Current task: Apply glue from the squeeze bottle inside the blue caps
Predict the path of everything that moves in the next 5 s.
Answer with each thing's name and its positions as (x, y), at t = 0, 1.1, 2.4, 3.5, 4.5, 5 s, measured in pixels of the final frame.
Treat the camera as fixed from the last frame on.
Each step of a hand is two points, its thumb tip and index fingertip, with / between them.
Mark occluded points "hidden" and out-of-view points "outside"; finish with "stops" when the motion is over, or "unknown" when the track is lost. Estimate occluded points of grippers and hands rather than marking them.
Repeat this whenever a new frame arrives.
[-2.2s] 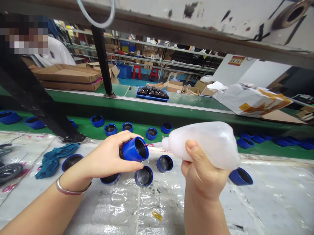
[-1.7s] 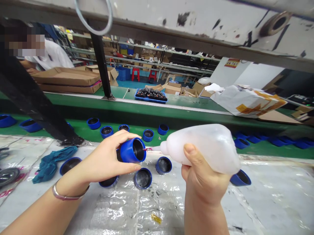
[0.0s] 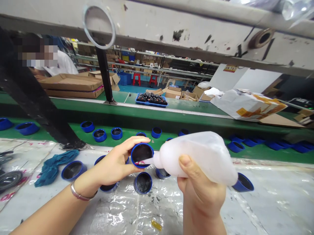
translucent white squeeze bottle: (197, 157) (197, 151) (251, 147) (198, 150) (202, 153) (204, 153)
blue cap with black interior: (142, 155) (147, 163) hidden (120, 125) stops
blue cap with black interior: (156, 132) (156, 132) (148, 131) (141, 159) stops
left hand: (146, 167)/(150, 142) (153, 185)/(152, 154) (148, 129)/(147, 125) (148, 177)/(147, 159) (147, 178)/(147, 155) (146, 179)/(146, 154)
right hand: (177, 153)/(183, 158) (181, 149)/(186, 155) (244, 139)/(240, 140) (188, 149)/(197, 142) (188, 151)/(198, 147) (185, 151)/(205, 157)

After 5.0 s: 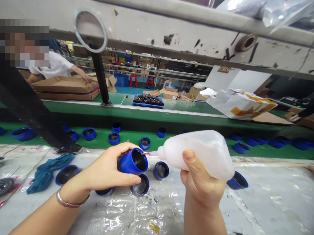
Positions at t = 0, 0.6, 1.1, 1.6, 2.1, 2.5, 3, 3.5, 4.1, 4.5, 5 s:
translucent white squeeze bottle: (197, 153) (200, 155) (202, 158) (199, 159) (193, 158) (194, 155) (194, 151) (197, 150) (194, 150) stops
blue cap with black interior: (134, 162) (133, 161) (132, 157) (135, 154) (141, 161) (144, 164) (145, 164) (145, 165) (144, 162) (142, 160) (138, 155)
left hand: (141, 181)/(142, 155) (139, 177)/(140, 151) (137, 168)/(140, 146) (140, 165)/(142, 144) (144, 174)/(149, 149) (147, 180)/(151, 150) (150, 183)/(150, 153) (150, 188)/(147, 155) (150, 184)/(146, 152) (148, 180)/(145, 150) (143, 166)/(141, 145)
right hand: (179, 151)/(199, 157) (180, 153)/(199, 157) (177, 155)/(189, 162) (176, 157)/(184, 164) (172, 156)/(178, 157) (176, 150)/(181, 153) (180, 149)/(181, 159) (181, 148)/(184, 160) (181, 146)/(180, 152) (179, 150)/(177, 159) (177, 149)/(186, 145)

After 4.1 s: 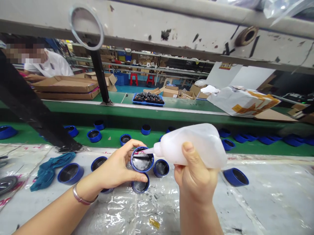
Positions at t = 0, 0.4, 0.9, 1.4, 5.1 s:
translucent white squeeze bottle: (192, 146) (189, 149) (190, 147) (207, 145) hidden
blue cap with black interior: (142, 159) (140, 157) (136, 152) (136, 151) hidden
left hand: (149, 181)/(145, 150) (148, 177)/(144, 148) (143, 163)/(141, 142) (143, 163)/(139, 141) unknown
right hand: (180, 143)/(179, 149) (177, 147)/(175, 156) (175, 146)/(184, 142) (194, 140)/(200, 139) unknown

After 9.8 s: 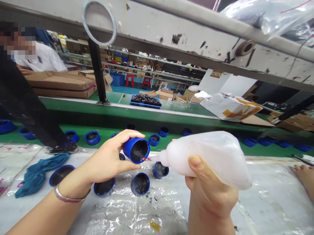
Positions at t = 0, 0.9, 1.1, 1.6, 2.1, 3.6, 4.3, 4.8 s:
translucent white squeeze bottle: (208, 157) (202, 157) (200, 157) (201, 154) (202, 150) (230, 150) (225, 144) (203, 146)
blue cap with black interior: (136, 149) (141, 153) (144, 157) (149, 162) (150, 164) (122, 135) (118, 140) (118, 140)
blue cap with black interior: (131, 128) (131, 128) (131, 128) (131, 128) (131, 128) hidden (118, 120) (134, 157)
left hand: (144, 166)/(143, 139) (147, 168)/(148, 141) (148, 173)/(152, 144) (152, 180)/(157, 150) (155, 187)/(154, 154) (129, 135)/(126, 130) (126, 121)/(122, 118) (145, 172)/(142, 154)
right hand: (184, 155)/(193, 156) (179, 156)/(185, 158) (178, 155)/(184, 156) (181, 151)/(189, 155) (188, 146)/(192, 152) (226, 150)/(244, 137) (214, 138)/(222, 136) (193, 141)/(204, 134)

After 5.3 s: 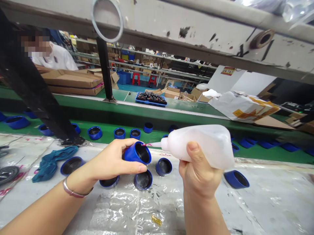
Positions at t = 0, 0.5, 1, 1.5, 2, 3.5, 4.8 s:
translucent white squeeze bottle: (199, 146) (203, 147) (206, 148) (207, 150) (210, 153) (203, 148) (202, 144)
blue cap with black interior: (138, 154) (136, 152) (135, 151) (134, 150) (135, 148) (149, 162) (148, 163)
left hand: (148, 169)/(146, 154) (146, 168)/(143, 152) (147, 169)/(142, 146) (146, 166)/(141, 139) (145, 165)/(142, 137) (156, 184)/(155, 151) (156, 186)/(150, 155)
right hand: (189, 141)/(190, 143) (190, 143)/(193, 152) (189, 149)/(199, 141) (191, 148)/(202, 144) (188, 148)/(196, 155) (187, 145)/(189, 153) (189, 140)/(193, 144)

